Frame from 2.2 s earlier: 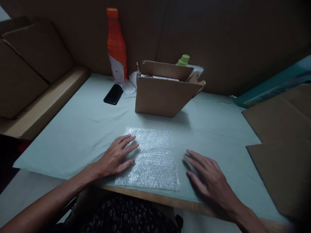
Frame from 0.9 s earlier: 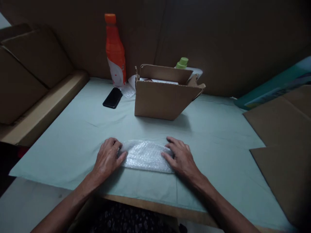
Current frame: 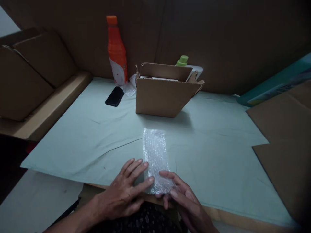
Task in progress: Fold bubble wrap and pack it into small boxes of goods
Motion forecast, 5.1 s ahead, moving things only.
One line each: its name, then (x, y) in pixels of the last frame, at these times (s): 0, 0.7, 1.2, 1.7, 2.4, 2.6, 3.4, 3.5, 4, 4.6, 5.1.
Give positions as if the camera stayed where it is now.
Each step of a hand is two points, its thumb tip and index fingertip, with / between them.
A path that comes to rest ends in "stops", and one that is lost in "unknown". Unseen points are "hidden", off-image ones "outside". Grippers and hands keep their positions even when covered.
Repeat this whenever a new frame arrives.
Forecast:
bubble wrap sheet: (157, 162) (155, 157) (155, 154) (157, 160) (169, 171) (185, 143) (189, 75) (187, 77) (191, 79) (125, 119) (125, 119)
small cardboard box with white carton: (163, 93) (163, 93) (163, 93) (163, 93) (163, 93) (163, 93) (167, 92) (167, 93) (170, 93) (169, 97) (143, 119)
left hand: (139, 191)/(152, 176) (145, 172)/(149, 157) (146, 176)/(152, 161) (148, 155)/(151, 140) (165, 164)/(176, 140) (160, 109)/(166, 86) (149, 85)/(155, 86) (149, 86)/(155, 86) (148, 86)/(154, 81) (151, 108)/(143, 87) (120, 136)/(115, 122)
right hand: (171, 189)/(160, 174) (175, 191)/(170, 180) (161, 172)/(153, 167) (161, 156)/(161, 149) (170, 166)/(170, 162) (193, 141)/(195, 139) (195, 77)/(194, 71) (190, 79)/(189, 78) (192, 76)/(190, 74) (182, 106)/(185, 104) (161, 127)/(163, 125)

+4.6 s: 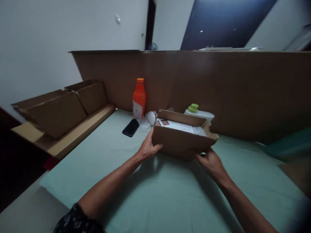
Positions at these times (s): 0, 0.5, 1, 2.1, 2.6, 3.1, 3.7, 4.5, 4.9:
small cardboard box with white carton: (181, 138) (154, 157) (162, 176) (170, 167) (166, 167) (157, 161) (104, 119) (102, 100) (103, 103)
left hand: (163, 147)/(157, 127) (132, 173)/(129, 156) (153, 148)/(156, 143) (141, 183)/(138, 163) (137, 186)/(134, 163) (129, 183)/(126, 146) (97, 137)/(81, 124) (99, 113)/(94, 110) (120, 135)/(117, 127)
right hand: (194, 151)/(197, 149) (173, 171)/(174, 169) outside (190, 185)/(190, 173) (186, 191)/(188, 178) (172, 181)/(175, 170) (126, 137)/(134, 122) (126, 155)/(124, 149) (122, 161)/(120, 157)

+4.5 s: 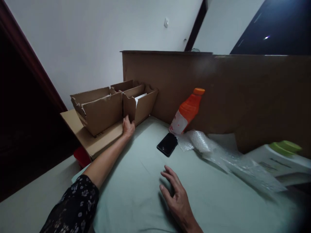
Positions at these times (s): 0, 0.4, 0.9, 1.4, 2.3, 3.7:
left hand: (135, 118)/(130, 113) (158, 154)/(153, 141) (172, 222)/(170, 193) (186, 232)/(183, 197) (198, 226)/(185, 203) outside/(182, 222)
right hand: (162, 185)/(160, 175) (155, 190)/(154, 183) unknown

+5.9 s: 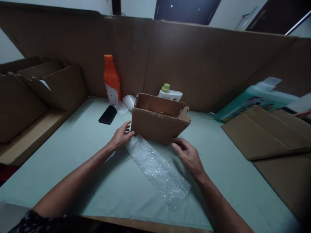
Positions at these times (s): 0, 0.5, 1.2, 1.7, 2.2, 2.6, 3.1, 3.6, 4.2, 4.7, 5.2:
small cardboard box with snack bag: (158, 122) (154, 116) (153, 116) (153, 116) (153, 116) (153, 116) (153, 116) (152, 118) (143, 119) stops
bubble wrap sheet: (158, 170) (158, 170) (153, 163) (142, 171) (139, 182) (143, 150) (141, 154) (143, 158) (140, 161) (139, 165) (143, 167)
right hand: (170, 143)/(169, 139) (167, 141)/(166, 135) (176, 185)/(167, 179) (170, 179)/(169, 179) (168, 171)/(165, 176) (171, 137)/(170, 140) (161, 153)/(158, 148) (161, 131)/(162, 125) (151, 178)/(148, 174) (150, 171)/(146, 163) (164, 153)/(166, 153)

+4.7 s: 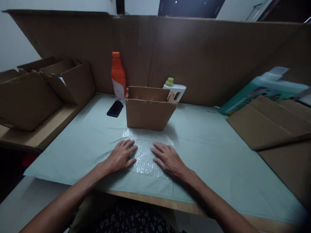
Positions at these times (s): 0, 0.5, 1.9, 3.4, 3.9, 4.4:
bubble wrap sheet: (146, 153) (149, 155) (145, 170) (144, 158) (144, 164) (146, 158)
left hand: (133, 158)/(138, 147) (129, 159)/(133, 150) (131, 138)/(135, 133) (135, 171)/(141, 160) (137, 171)/(142, 158) (132, 165)/(126, 150)
right hand: (156, 158)/(152, 150) (169, 142)/(171, 142) (161, 198)/(155, 180) (155, 170)/(150, 165) (151, 172)/(146, 166) (152, 163)/(147, 159)

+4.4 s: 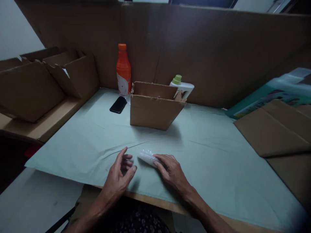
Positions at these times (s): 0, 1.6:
small cardboard box with snack bag: (155, 108) (158, 144)
left hand: (134, 164)/(128, 148) (124, 147)/(136, 142)

